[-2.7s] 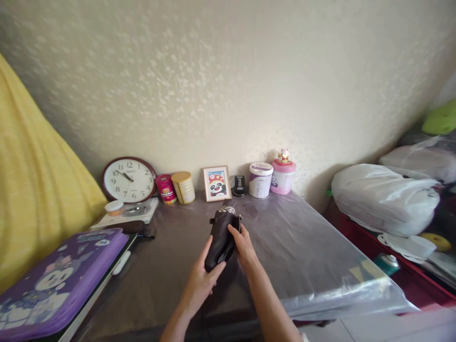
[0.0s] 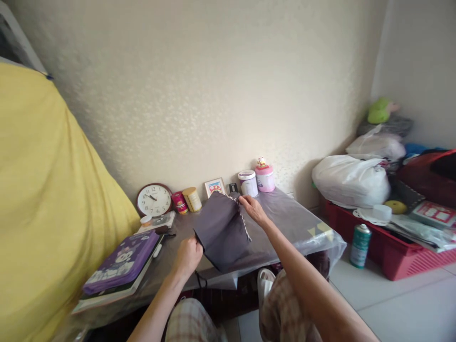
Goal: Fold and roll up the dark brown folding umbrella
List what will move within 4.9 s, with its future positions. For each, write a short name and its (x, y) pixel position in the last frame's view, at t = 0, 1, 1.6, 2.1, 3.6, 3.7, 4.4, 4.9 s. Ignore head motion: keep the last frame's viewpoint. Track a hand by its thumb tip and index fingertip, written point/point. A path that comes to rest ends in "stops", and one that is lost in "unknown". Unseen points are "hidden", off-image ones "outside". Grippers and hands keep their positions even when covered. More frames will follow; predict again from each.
left hand: (201, 242)/(202, 246) (207, 233)/(210, 227) (209, 231)/(211, 229) (209, 233)/(210, 238) (206, 250)/(204, 247) (207, 250)/(206, 246) (208, 253)/(207, 249) (204, 243)/(202, 260)
right hand: (241, 200)/(239, 201) (240, 210)/(238, 212) (232, 216)/(232, 216) (232, 219)/(231, 218) (241, 229)/(232, 225) (240, 226)/(232, 223) (219, 204)/(220, 204) (206, 206)/(206, 205)

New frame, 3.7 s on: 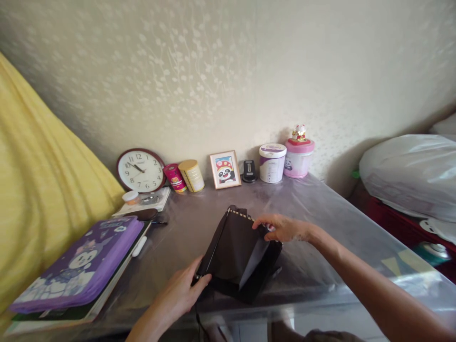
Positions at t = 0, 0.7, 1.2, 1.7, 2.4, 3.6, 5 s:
dark brown folding umbrella: (234, 253) (232, 255) (225, 250) (223, 251) (223, 252) (223, 250) (219, 252)
left hand: (210, 275)/(209, 258) (212, 282)/(209, 265) (205, 260)/(201, 285) (203, 261)/(201, 284) (208, 273)/(206, 249) (209, 279)/(204, 253) (209, 279)/(204, 253)
right hand: (268, 239)/(254, 232) (236, 199)/(236, 198) (212, 197)/(212, 195) (211, 216)/(203, 206) (206, 227)/(197, 216) (235, 231)/(229, 229) (246, 248)/(239, 256)

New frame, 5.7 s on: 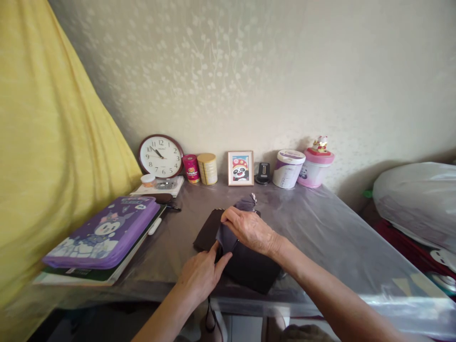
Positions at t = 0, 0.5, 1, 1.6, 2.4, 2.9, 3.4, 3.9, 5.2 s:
left hand: (227, 252)/(219, 247) (216, 247)/(214, 265) (213, 248)/(210, 256) (225, 260)/(219, 238) (221, 270)/(218, 240) (220, 270)/(218, 241) (220, 269)/(218, 240) (221, 269)/(218, 241) (219, 250)/(217, 255)
right hand: (228, 222)/(223, 223) (217, 236)/(213, 234) (221, 228)/(223, 228) (240, 240)/(240, 240) (272, 304)/(239, 270) (270, 279)/(254, 272) (270, 270)/(258, 264) (279, 250)/(270, 255) (229, 212)/(224, 212)

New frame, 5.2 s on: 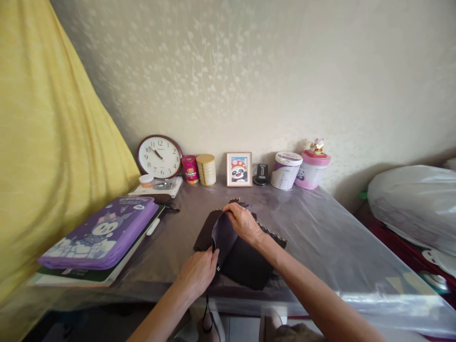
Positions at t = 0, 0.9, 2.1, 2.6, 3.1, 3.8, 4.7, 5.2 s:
left hand: (218, 250)/(216, 255) (217, 247)/(214, 268) (223, 267)/(219, 240) (223, 266)/(217, 241) (222, 266)/(217, 241) (225, 271)/(217, 242) (220, 255)/(217, 258) (217, 251)/(216, 264)
right hand: (228, 212)/(223, 212) (225, 232)/(224, 231) (271, 296)/(243, 264) (265, 268)/(250, 257) (273, 249)/(266, 254) (255, 224)/(249, 224) (228, 216)/(223, 217) (228, 222)/(220, 213)

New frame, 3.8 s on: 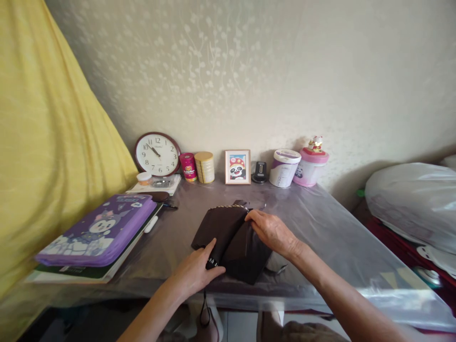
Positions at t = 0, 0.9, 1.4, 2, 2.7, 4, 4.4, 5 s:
left hand: (222, 267)/(215, 239) (218, 251)/(214, 255) (215, 247)/(214, 261) (214, 248)/(212, 264) (210, 248)/(210, 239) (211, 265)/(213, 237) (211, 265)/(213, 237) (218, 266)/(212, 240)
right hand: (253, 221)/(246, 221) (226, 214)/(221, 214) (226, 219)/(218, 210) (226, 227)/(223, 225) (241, 232)/(238, 233) (257, 259)/(241, 253) (262, 241)/(252, 242) (248, 215)/(245, 215)

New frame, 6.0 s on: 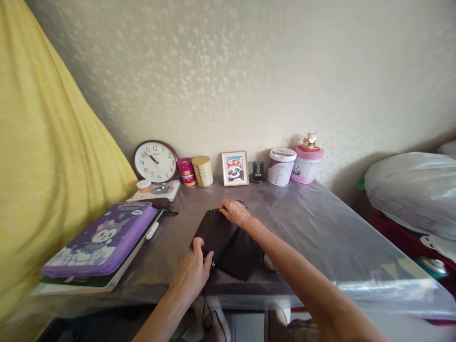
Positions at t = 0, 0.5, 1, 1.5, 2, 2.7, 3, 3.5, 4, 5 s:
left hand: (210, 251)/(204, 243) (216, 261)/(214, 238) (213, 256)/(211, 239) (214, 256)/(210, 239) (214, 257)/(210, 239) (214, 258)/(211, 239) (215, 262)/(210, 240) (221, 259)/(212, 246) (216, 250)/(211, 254) (217, 254)/(213, 239)
right hand: (221, 210)/(221, 210) (218, 223)/(219, 223) (238, 245)/(232, 240) (252, 279)/(233, 250) (250, 265)/(235, 254) (252, 229)/(250, 232) (245, 219)/(242, 220) (228, 212)/(225, 212) (220, 215)/(216, 213) (234, 220)/(228, 220)

